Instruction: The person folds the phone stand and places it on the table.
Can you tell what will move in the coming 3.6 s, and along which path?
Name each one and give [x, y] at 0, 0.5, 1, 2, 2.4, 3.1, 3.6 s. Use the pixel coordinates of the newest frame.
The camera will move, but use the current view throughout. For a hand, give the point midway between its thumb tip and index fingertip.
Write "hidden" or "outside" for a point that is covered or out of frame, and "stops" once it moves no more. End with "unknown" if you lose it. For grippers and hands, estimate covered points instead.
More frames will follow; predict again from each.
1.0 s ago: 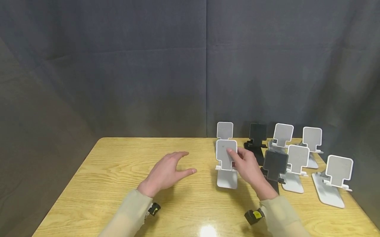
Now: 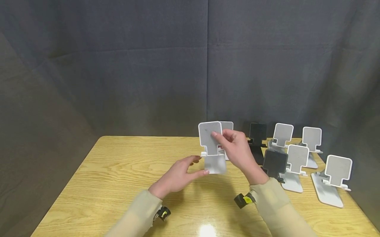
white folding phone stand: [213, 147] [207, 144] [203, 146] [206, 145] stops
right hand: [212, 136] [208, 130] [204, 132] [205, 134] [204, 133] [206, 130] [210, 124]

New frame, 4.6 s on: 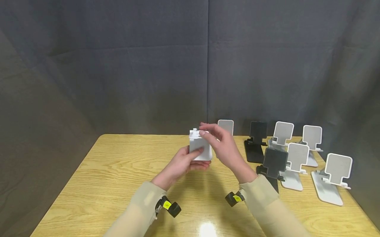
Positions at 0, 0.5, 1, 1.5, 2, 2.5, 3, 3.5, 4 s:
white folding phone stand: [200, 144] [199, 140] [199, 140] [198, 140] [196, 140] [195, 141] [188, 139] [167, 137] [135, 138]
left hand: [205, 148] [204, 145] [201, 145] [197, 139] [198, 144] [196, 144] [189, 143] [169, 140] [139, 140]
right hand: [201, 129] [204, 133] [205, 133] [203, 135] [200, 138] [199, 139] [199, 141] [208, 140] [231, 136]

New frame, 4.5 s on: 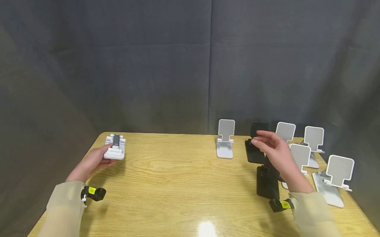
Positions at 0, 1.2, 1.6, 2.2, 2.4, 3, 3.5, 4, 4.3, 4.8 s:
white folding phone stand: [115, 147] [98, 161] [97, 160] [97, 159] [97, 159] [93, 162] stops
black folding phone stand: [268, 176] [268, 176] [272, 172] [272, 173] [271, 173] [270, 172] [268, 172] [266, 171] [264, 168] [260, 166]
left hand: [119, 147] [95, 161] [92, 161] [95, 162] [95, 163] [92, 153] [99, 145] [113, 139] [121, 136] [135, 136]
right hand: [252, 135] [273, 142] [273, 150] [273, 158] [272, 158] [270, 158] [267, 157] [264, 155] [262, 153] [257, 149]

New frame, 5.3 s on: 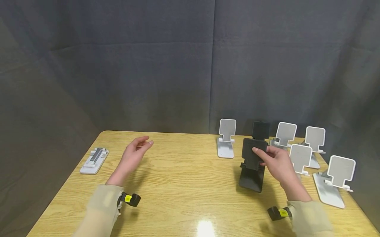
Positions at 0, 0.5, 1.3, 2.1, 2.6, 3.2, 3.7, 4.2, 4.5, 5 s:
black folding phone stand: [253, 165] [248, 164] [231, 157] [215, 151] [208, 149] [206, 149] [206, 150] [208, 149] stops
left hand: [153, 139] [165, 143] [184, 148] [202, 157] [207, 158] [212, 163] stops
right hand: [251, 150] [251, 152] [232, 145] [215, 137] [209, 136] [207, 135] [207, 137] [214, 134] [211, 133] [211, 136]

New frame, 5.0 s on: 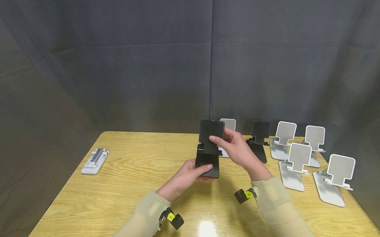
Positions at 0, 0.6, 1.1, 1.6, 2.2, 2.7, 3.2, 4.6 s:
left hand: [212, 162] [213, 163] [214, 164] [214, 163] [214, 164] [212, 163] [210, 161] [200, 142]
right hand: [210, 135] [209, 136] [211, 136] [215, 133] [220, 127] [219, 126] [218, 129] [212, 142]

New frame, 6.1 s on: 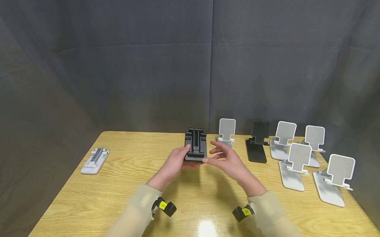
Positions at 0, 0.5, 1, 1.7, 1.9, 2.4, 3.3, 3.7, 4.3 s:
black folding phone stand: [195, 145] [174, 139] [151, 141] [129, 154] [125, 156] [118, 162] stops
white folding phone stand: [296, 167] [296, 167] [296, 167] [296, 167] [296, 167] [296, 167] [293, 165] [291, 165] [283, 165]
left hand: [195, 145] [175, 140] [152, 142] [130, 153] [127, 156] [117, 159] [114, 165] [114, 166] [120, 150]
right hand: [208, 148] [222, 141] [243, 136] [282, 137] [286, 139] [293, 142] [295, 153] [292, 153] [286, 151]

